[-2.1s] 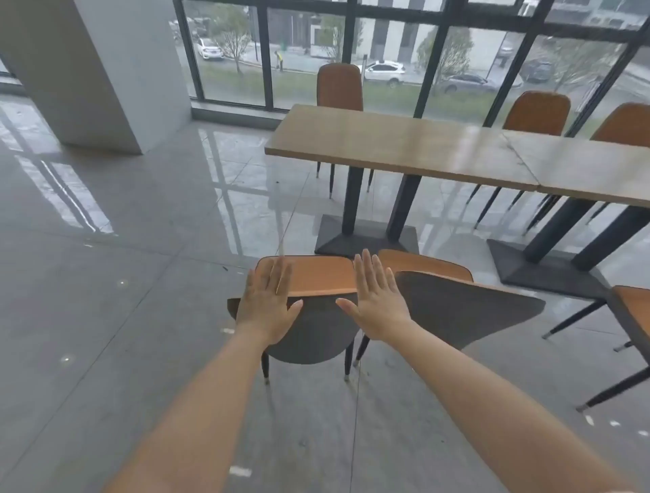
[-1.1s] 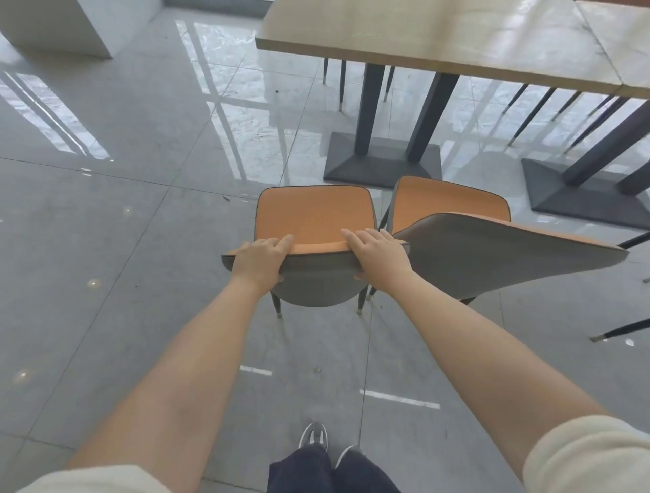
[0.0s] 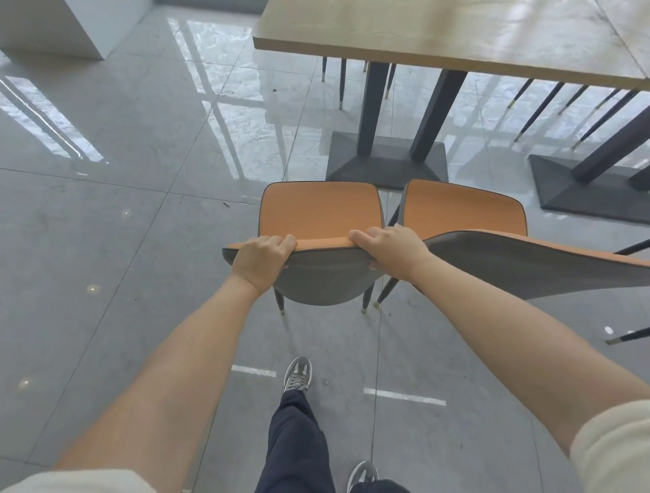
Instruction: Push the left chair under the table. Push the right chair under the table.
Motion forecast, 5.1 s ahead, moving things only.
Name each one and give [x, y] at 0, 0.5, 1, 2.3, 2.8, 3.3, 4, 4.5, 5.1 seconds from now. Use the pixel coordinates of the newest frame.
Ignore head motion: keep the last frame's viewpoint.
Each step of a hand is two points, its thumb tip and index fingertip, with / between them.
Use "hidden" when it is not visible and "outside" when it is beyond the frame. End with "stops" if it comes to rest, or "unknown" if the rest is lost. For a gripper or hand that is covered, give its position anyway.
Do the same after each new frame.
orange chair with grey back: [321, 250] [322, 248] [318, 223] [337, 151] [343, 157] stops
orange chair with grey back: [487, 249] [487, 249] [487, 249] [487, 249] [487, 249] [487, 249] [482, 252] [488, 247] [483, 194]
left hand: [276, 272]/[278, 253] [257, 268]/[271, 251] [257, 228]/[270, 213] [309, 125]/[313, 97] [355, 124]/[356, 82] [509, 247]/[510, 166] [509, 259]/[523, 232] [503, 250]/[522, 242] [504, 178]/[520, 166]
right hand: [366, 257]/[354, 233] [383, 243]/[376, 239] [374, 222]/[369, 217] [382, 125]/[386, 99] [398, 134]/[429, 94] [565, 198]/[609, 145] [602, 293]/[614, 236] [630, 277]/[640, 268] [606, 195]/[611, 182]

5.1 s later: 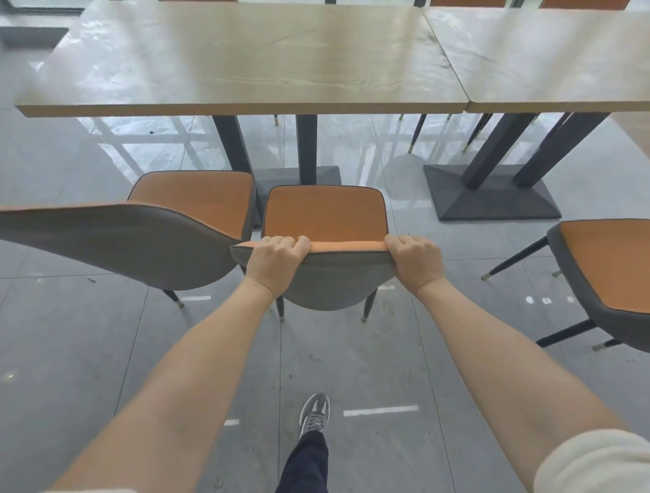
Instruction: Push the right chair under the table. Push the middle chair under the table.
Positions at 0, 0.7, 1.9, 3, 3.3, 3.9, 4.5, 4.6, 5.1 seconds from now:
orange chair with grey back: [325, 252] [323, 214] [329, 213] [396, 217] stops
orange chair with grey back: [612, 282] [612, 282] [612, 282] [612, 282] [612, 282] [612, 282] [637, 292] [641, 293] outside
left hand: [279, 272]/[291, 257] [285, 211]/[292, 197] [334, 210]/[327, 172] outside outside outside outside outside outside
right hand: [403, 271]/[397, 260] [396, 209]/[389, 201] [375, 206]/[391, 168] outside outside outside outside outside outside

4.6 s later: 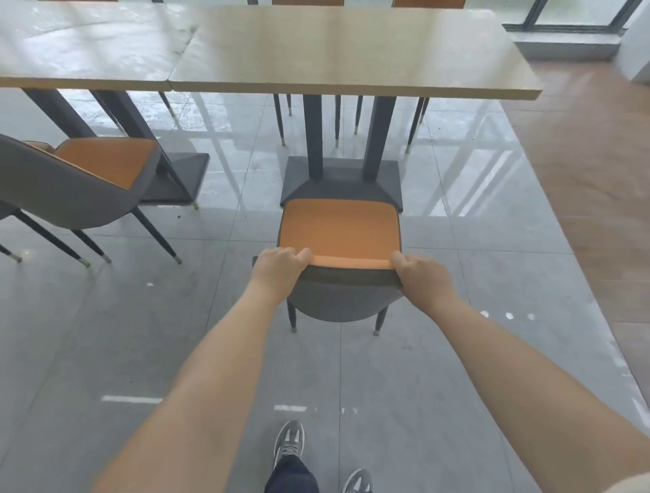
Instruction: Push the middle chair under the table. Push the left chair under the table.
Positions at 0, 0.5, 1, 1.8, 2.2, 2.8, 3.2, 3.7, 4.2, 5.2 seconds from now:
orange chair with grey back: [340, 266] [343, 260] [346, 216] [344, 209] [342, 196] [344, 177] [347, 177] [375, 100] stops
left hand: [290, 266]/[295, 258] [293, 268]/[304, 249] [307, 193]/[315, 178] [310, 187]/[314, 174] [295, 170]/[302, 158] [304, 148]/[312, 137] [336, 144]/[336, 119] [434, 46]/[432, 11] outside outside
right hand: [407, 271]/[402, 266] [425, 271]/[417, 261] [412, 197]/[407, 185] [406, 194]/[404, 184] [390, 180]/[389, 172] [399, 153]/[396, 145] [372, 148]/[385, 134] [491, 56]/[520, 23] outside outside

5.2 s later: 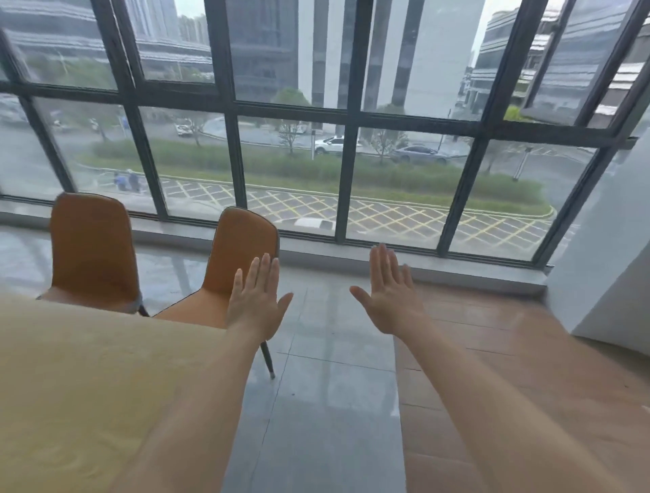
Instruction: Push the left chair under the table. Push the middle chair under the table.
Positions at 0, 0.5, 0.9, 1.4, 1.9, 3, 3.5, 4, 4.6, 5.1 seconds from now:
orange chair with grey back: [225, 280] [225, 280] [225, 280] [225, 280] [225, 280] [228, 276] [216, 275] [201, 283] [189, 303] [188, 315]
left hand: [290, 286]/[272, 253] [296, 220]/[280, 203] [268, 203]/[251, 192] [226, 206]/[208, 199] [214, 213]/[198, 212] [261, 230]/[255, 234] [242, 222]/[236, 226] [224, 224]/[218, 225] [226, 229]/[215, 227] [188, 218]/[177, 223]
right hand: [351, 282]/[375, 246] [334, 212]/[340, 189] [296, 185]/[295, 167] [238, 181]/[226, 167] [206, 192]/[184, 183] [230, 217]/[234, 220] [204, 211]/[210, 215] [187, 211]/[190, 211] [170, 223]/[176, 223] [174, 220]/[152, 222]

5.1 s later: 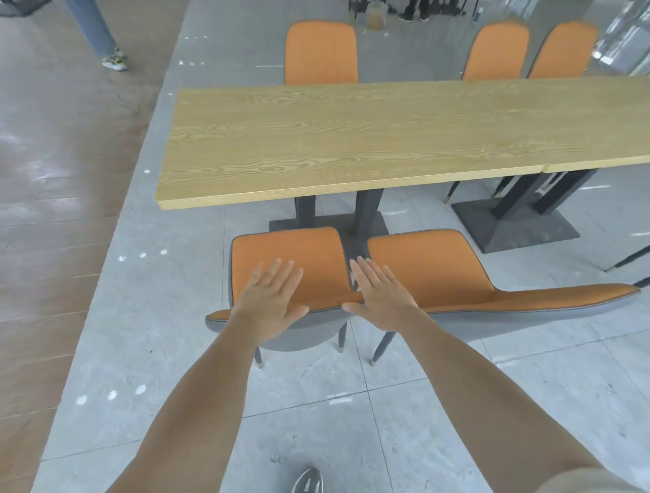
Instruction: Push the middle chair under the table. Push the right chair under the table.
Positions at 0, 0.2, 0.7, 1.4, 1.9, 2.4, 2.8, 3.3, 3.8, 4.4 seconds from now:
orange chair with grey back: [457, 290] [457, 290] [457, 290] [446, 295] [445, 294] [428, 275] [423, 273] [420, 264] stops
left hand: [308, 304]/[300, 262] [351, 261]/[343, 221] [533, 265]/[514, 222] [519, 321]/[532, 282] [514, 333]/[527, 314] [488, 298]/[500, 280] [483, 287]/[497, 271] [528, 259]/[508, 233] outside outside
right hand: [342, 301]/[352, 256] [396, 262]/[414, 222] [576, 250]/[594, 210] [600, 320]/[575, 281] [627, 309]/[612, 297] [590, 282]/[572, 270] [584, 271]/[570, 262] [561, 260]/[558, 225] outside outside

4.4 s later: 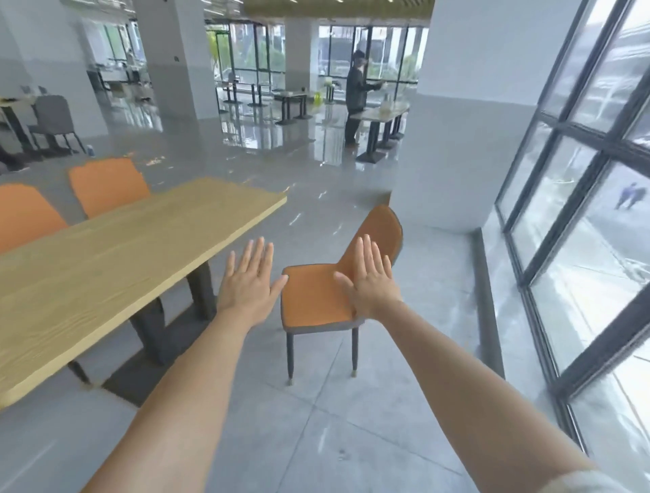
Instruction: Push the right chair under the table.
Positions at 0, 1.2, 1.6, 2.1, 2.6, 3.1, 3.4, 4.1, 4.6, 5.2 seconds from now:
orange chair with grey back: [337, 285] [337, 285] [337, 285] [340, 290] [338, 291] [319, 305] [299, 309] [260, 317] [253, 319] [259, 317]
left hand: [283, 271]/[267, 238] [355, 191]/[342, 181] [366, 211]/[351, 208] [397, 237]/[382, 235] [391, 242]/[381, 242] [365, 261]/[355, 258] [338, 267]/[330, 264] [290, 274]/[281, 270] [289, 276]/[270, 265] [294, 214]/[275, 205]
right hand: [336, 270]/[360, 237] [370, 179]/[367, 166] [367, 197]/[354, 187] [393, 219]/[373, 214] [390, 212]/[390, 208] [381, 230]/[378, 230] [360, 226]/[358, 234] [327, 246]/[319, 243] [312, 258]/[299, 245] [312, 204]/[303, 189]

